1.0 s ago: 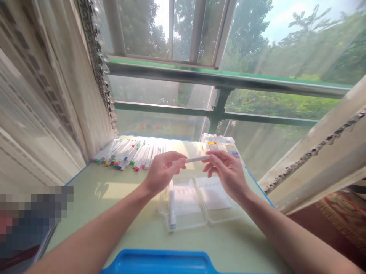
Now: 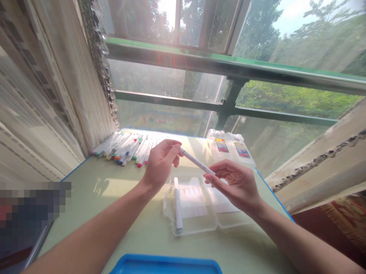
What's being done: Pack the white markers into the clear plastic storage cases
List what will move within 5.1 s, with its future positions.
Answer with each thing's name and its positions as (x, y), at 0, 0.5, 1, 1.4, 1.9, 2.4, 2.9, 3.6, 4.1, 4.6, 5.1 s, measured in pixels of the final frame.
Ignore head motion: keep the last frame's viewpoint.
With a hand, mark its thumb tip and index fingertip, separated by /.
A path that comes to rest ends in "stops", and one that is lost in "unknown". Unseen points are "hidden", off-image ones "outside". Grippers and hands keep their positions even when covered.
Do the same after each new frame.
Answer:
white marker with black end: (197, 163) (197, 176) (195, 180) (192, 185) (191, 188) (191, 189) (189, 195) (186, 202) (184, 205) (184, 206) (184, 202)
left hand: (181, 146)/(182, 146) (188, 153)/(188, 153) (191, 154)/(191, 152) (192, 158)/(192, 156) (192, 159)/(191, 158) (191, 161)/(191, 161) (186, 164)/(189, 169) (184, 167)/(180, 180) (187, 171)/(177, 183) (185, 170)/(179, 179) (181, 172)/(182, 171)
right hand: (206, 178)/(209, 173) (206, 201)/(198, 187) (204, 210)/(194, 202) (200, 214)/(190, 207) (199, 216)/(190, 211) (200, 217)/(190, 212) (197, 223)/(188, 220) (194, 227)/(185, 222) (193, 228)/(185, 227) (194, 221)/(184, 216) (191, 223)/(185, 216)

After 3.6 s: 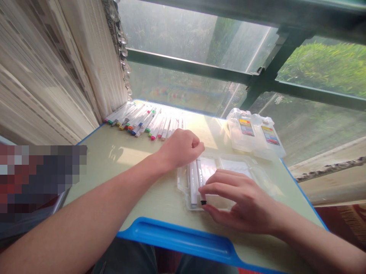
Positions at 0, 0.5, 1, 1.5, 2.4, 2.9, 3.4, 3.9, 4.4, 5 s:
left hand: (200, 145)/(194, 158) (204, 150)/(192, 160) (201, 149)/(194, 157) (196, 150)/(197, 150) (199, 155)/(198, 155) (199, 155)/(198, 155) (199, 153)/(197, 155) (198, 154)/(197, 154) (198, 154)/(197, 153) (196, 155)/(199, 151)
right hand: (209, 205)/(200, 199) (208, 206)/(199, 203) (210, 199)/(199, 193) (207, 201)/(199, 193) (207, 200)/(200, 198) (207, 202)/(200, 198) (206, 205)/(197, 194) (206, 214)/(196, 193) (206, 211)/(196, 194) (206, 211)/(195, 189)

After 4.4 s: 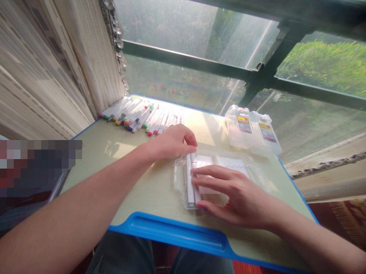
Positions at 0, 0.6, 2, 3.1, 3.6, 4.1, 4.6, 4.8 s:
left hand: (195, 150)/(194, 149) (193, 151)/(196, 148) (186, 146)/(192, 154) (188, 147)/(193, 152) (193, 157)/(196, 154) stops
right hand: (201, 206)/(192, 189) (201, 206)/(190, 185) (202, 204)/(188, 177) (202, 205)/(190, 178) (201, 205)/(188, 178) (200, 204)/(191, 187) stops

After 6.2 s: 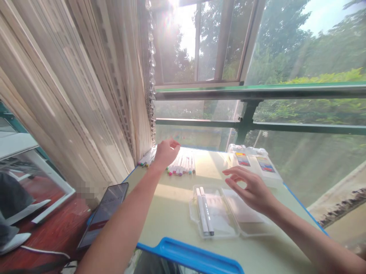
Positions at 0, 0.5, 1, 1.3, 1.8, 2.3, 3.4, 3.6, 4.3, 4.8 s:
left hand: (179, 148)/(180, 149) (187, 164)/(188, 166) (186, 167)/(187, 169) (187, 168)/(188, 169) (189, 169)/(190, 171) (190, 169)/(190, 172) (196, 172)/(197, 175) (197, 174)/(198, 176) (197, 172)/(198, 175) (197, 175)/(199, 178)
right hand: (228, 179)/(223, 177) (228, 177)/(225, 179) (227, 179)/(226, 184) (226, 180)/(226, 186) (225, 184)/(225, 189) (225, 184)/(225, 190) (234, 169)/(227, 171) (240, 165)/(228, 169) (232, 174)/(228, 177) (233, 170)/(230, 178)

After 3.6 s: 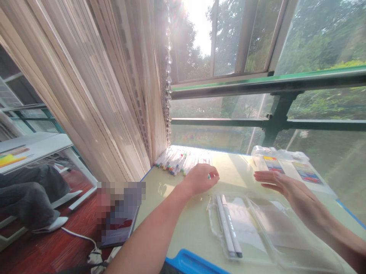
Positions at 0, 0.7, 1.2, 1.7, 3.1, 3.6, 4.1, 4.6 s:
white marker with green band: hidden hidden hidden hidden (243, 158) (249, 164) (252, 167) (247, 181)
left hand: (217, 178)/(218, 181) (217, 176)/(218, 180) (218, 179)/(219, 183) (209, 171)/(210, 174) (237, 171)/(240, 169) (253, 187)/(252, 178) (257, 191)/(246, 178) (239, 164)/(238, 155)
right hand: (273, 171)/(256, 176) (262, 182)/(256, 185) (264, 178)/(259, 187) (260, 181)/(256, 190) (245, 172)/(239, 172) (249, 176)/(245, 177) (251, 178)/(249, 184) (248, 190)/(251, 201)

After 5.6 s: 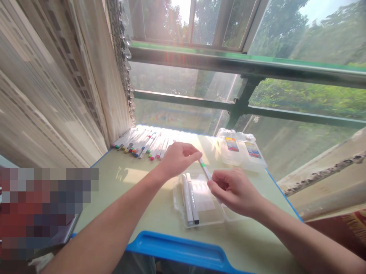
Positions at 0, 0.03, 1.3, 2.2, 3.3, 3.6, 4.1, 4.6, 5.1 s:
white marker with green band: (208, 176) (208, 177) (197, 194) (197, 199) stops
left hand: (202, 155)/(201, 159) (202, 157)/(201, 160) (197, 163)/(181, 167) (195, 170)/(188, 177) (192, 176)/(192, 178) (192, 169)/(192, 172) (187, 171)/(189, 175) (186, 171)/(191, 172) (187, 169)/(191, 171)
right hand: (210, 184)/(226, 195) (209, 186)/(225, 196) (202, 200)/(208, 209) (205, 202)/(195, 192) (202, 215)/(192, 190) (202, 220)/(192, 183) (202, 220)/(192, 184) (201, 209)/(192, 183) (201, 201)/(193, 181)

